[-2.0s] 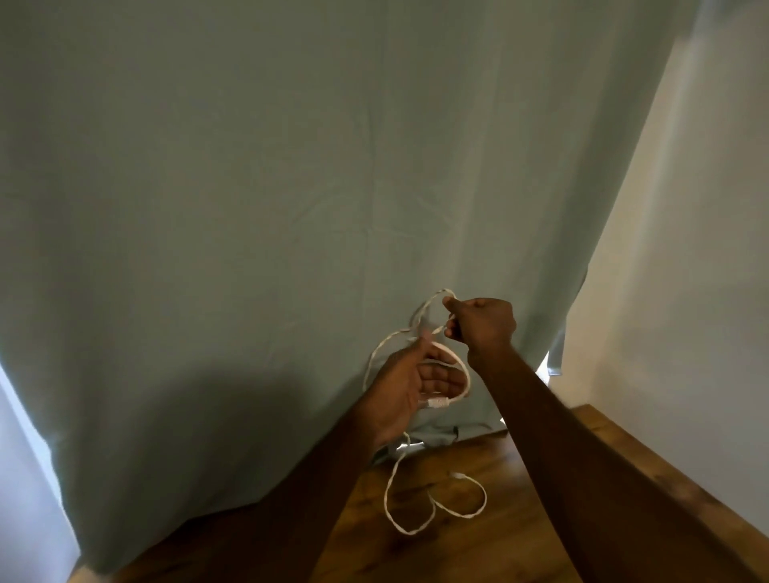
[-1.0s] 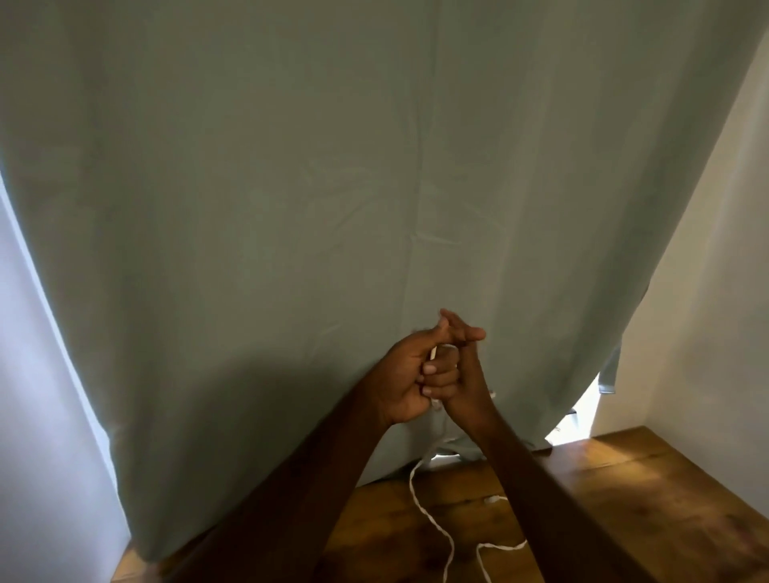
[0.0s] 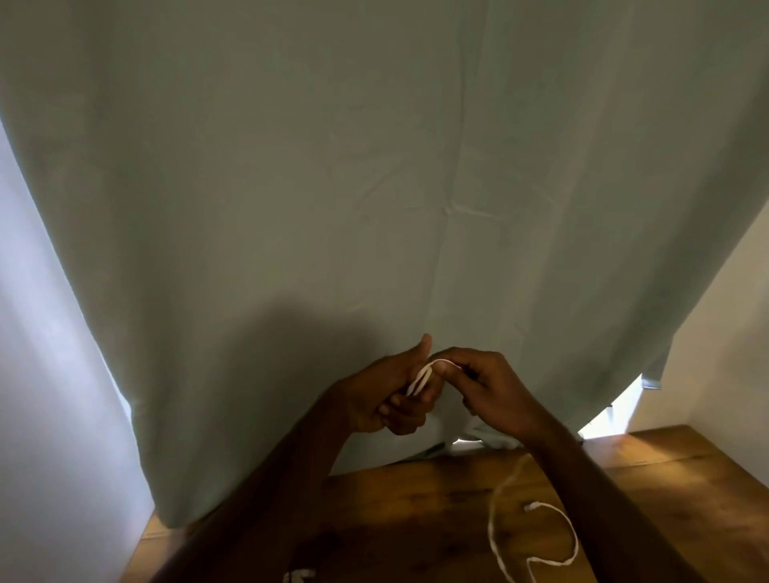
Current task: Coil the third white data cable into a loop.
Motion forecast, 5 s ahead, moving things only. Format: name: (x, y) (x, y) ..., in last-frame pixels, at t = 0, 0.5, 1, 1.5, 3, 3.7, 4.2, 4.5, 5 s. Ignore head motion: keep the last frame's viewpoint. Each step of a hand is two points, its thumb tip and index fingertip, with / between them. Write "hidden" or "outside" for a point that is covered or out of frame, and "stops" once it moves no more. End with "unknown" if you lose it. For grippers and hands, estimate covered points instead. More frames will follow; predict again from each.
white data cable: (422, 379) (427, 396) (382, 401) (420, 415) (379, 383) (393, 395) (371, 381) (373, 371) (393, 409)
left hand: (432, 341)/(430, 399) (409, 357)/(456, 362) (368, 354)/(384, 348) (409, 375)/(431, 432) (395, 380)/(392, 357) (395, 389)/(409, 410) (368, 346)/(378, 356) (371, 341)/(378, 350) (411, 375)/(408, 416)
right hand: (439, 362)/(425, 366) (428, 372)/(407, 396) (409, 443)/(421, 471) (414, 417)/(414, 418) (412, 451)/(419, 461) (418, 372)/(409, 383) (405, 419)/(398, 435) (400, 435)/(394, 446) (401, 401)/(404, 388)

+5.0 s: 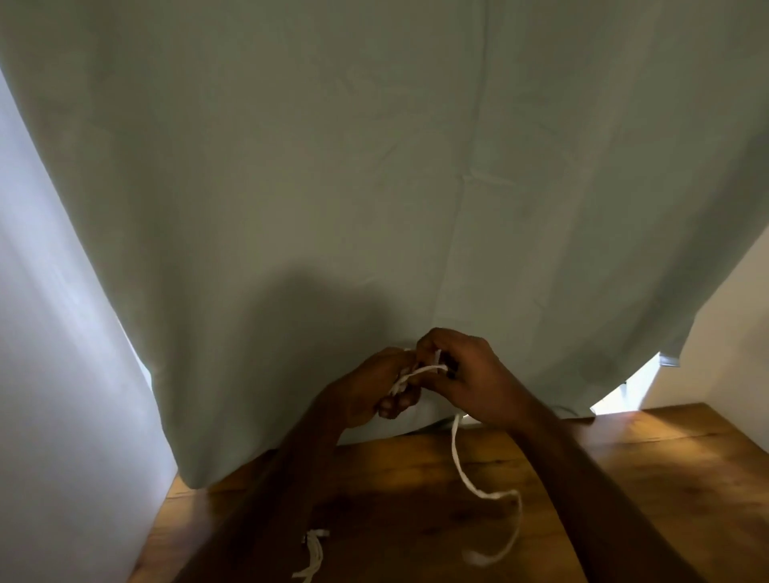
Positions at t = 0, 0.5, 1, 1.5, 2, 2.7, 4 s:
white data cable: (406, 380) (410, 380) (404, 413) (395, 349) (393, 341) (423, 405) (424, 390)
left hand: (424, 347)/(421, 387) (416, 364)/(415, 378) (410, 380)/(398, 406) (375, 325)/(409, 328) (397, 337)/(403, 343) (413, 353)/(407, 389) (402, 345)/(421, 371)
right hand: (414, 372)/(418, 360) (419, 373)/(411, 372) (412, 373)/(404, 376) (424, 386)/(416, 394) (405, 412)/(412, 418) (429, 360)/(428, 373) (427, 342)/(411, 371)

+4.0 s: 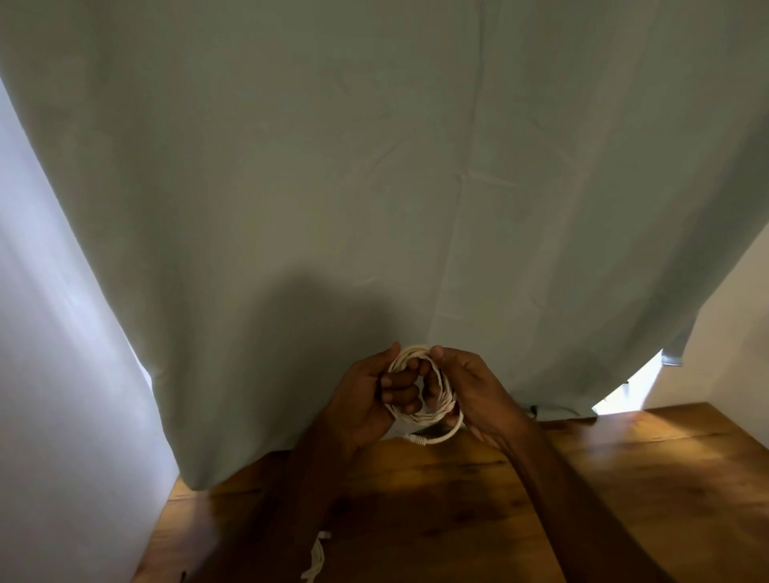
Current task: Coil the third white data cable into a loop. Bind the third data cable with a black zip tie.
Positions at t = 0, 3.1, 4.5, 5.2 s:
white data cable: (423, 391) outside (409, 432) (402, 348)
black zip tie: hidden outside (475, 440) (400, 428)
left hand: (401, 345)/(420, 371) outside (424, 376)/(434, 385) (365, 303)/(384, 335)
right hand: (426, 343)/(411, 372) outside (426, 369)/(413, 362) (411, 373)/(411, 366)

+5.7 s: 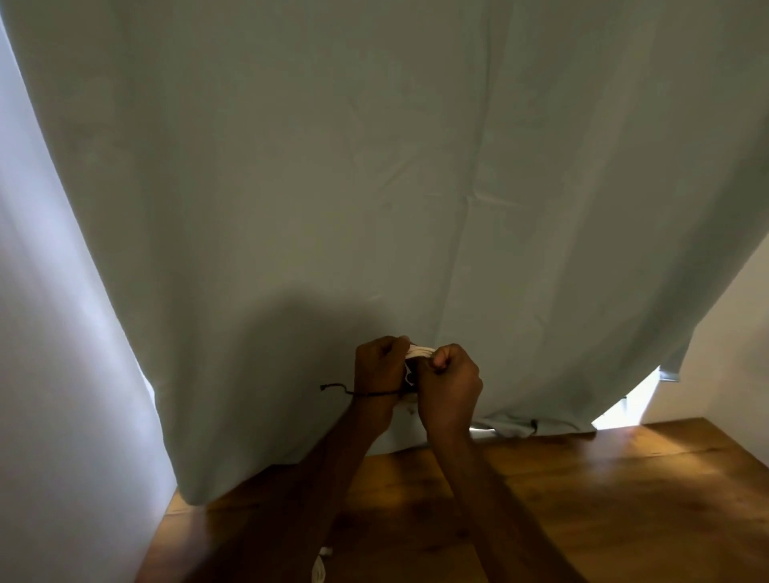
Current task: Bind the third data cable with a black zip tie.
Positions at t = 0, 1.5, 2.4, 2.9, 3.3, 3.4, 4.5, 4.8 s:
white data cable: (417, 356) (440, 406) (417, 443) (421, 421) (426, 430) (424, 432) (429, 443) (425, 443)
black zip tie: (373, 393) (425, 389) (420, 385) (417, 383) (431, 395) (427, 397) (421, 416) (414, 417)
left hand: (402, 342)/(412, 355) (425, 359)/(431, 380) (415, 386)/(414, 398) (402, 374)/(410, 380) (428, 379)/(433, 383) (423, 383)/(430, 388) (428, 391)/(437, 394) (414, 396)/(423, 408)
right hand: (420, 364)/(432, 370) (433, 325)/(432, 329) (413, 406)/(405, 412) (430, 353)/(432, 355) (429, 364)/(429, 364) (431, 358)/(429, 358) (426, 374)/(425, 371) (445, 375)/(438, 370)

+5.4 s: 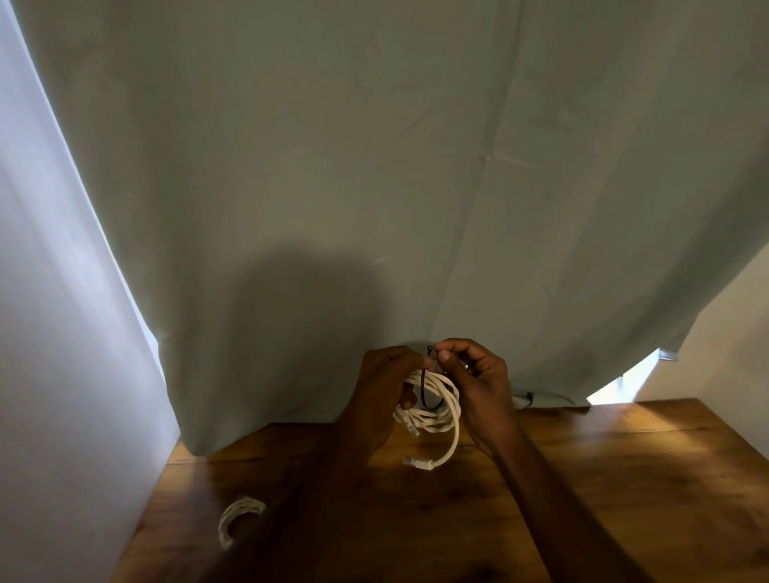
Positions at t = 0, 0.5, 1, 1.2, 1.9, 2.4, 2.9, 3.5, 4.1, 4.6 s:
white data cable: (429, 406) (430, 413) (431, 412) (428, 412) (426, 417) (419, 423) (413, 426) (416, 405) (408, 431) (398, 418)
black zip tie: (423, 385) (423, 389) (424, 388) (420, 388) (428, 365) (434, 353) (436, 346) (413, 364) (422, 351) (395, 352)
left hand: (419, 360)/(429, 373) (421, 365)/(431, 380) (419, 365)/(431, 380) (415, 365)/(427, 380) (420, 370)/(422, 391) (419, 376)/(426, 360) (411, 387)/(417, 393) (408, 356)/(413, 369) (400, 391)/(406, 400) (392, 374)/(395, 393)
right hand: (442, 355)/(434, 348) (436, 360)/(430, 349) (440, 360)/(433, 351) (435, 362)/(431, 349) (438, 335)/(434, 338) (468, 301)/(459, 306) (479, 290)/(473, 289) (418, 350)/(410, 348) (419, 368)/(412, 369) (398, 418)/(390, 370)

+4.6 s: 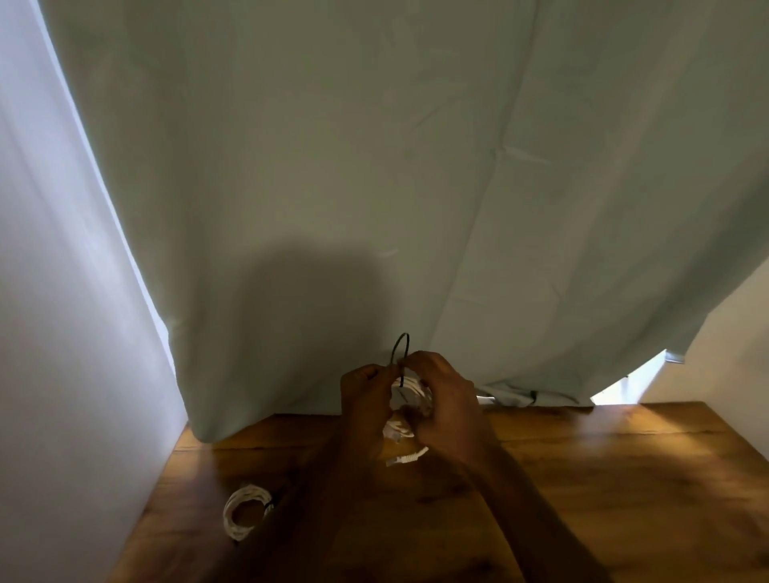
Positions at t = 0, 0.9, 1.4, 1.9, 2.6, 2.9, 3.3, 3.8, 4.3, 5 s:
white data cable: (404, 411) (420, 401) (418, 407) (423, 407) (423, 406) (419, 401) (424, 401) (422, 405) (422, 412) (437, 411)
black zip tie: (401, 346) (426, 379) (424, 386) (444, 337) (433, 327) (410, 373) (416, 391) (416, 385) (417, 383) (446, 356)
left hand: (398, 368)/(401, 386) (421, 353)/(426, 369) (416, 348)/(421, 364) (427, 368)/(432, 378) (419, 364)/(419, 379) (413, 355)/(411, 375) (424, 360)/(421, 380) (420, 360)/(422, 380) (421, 357)/(423, 378) (427, 364)/(438, 374)
right hand: (404, 412)/(397, 364) (420, 394)/(422, 378) (430, 359)/(422, 356) (431, 348)/(426, 359) (438, 360)/(424, 354) (418, 376)/(409, 366) (424, 388)/(411, 389) (414, 398)/(413, 390) (423, 389)/(416, 384) (458, 338)/(456, 331)

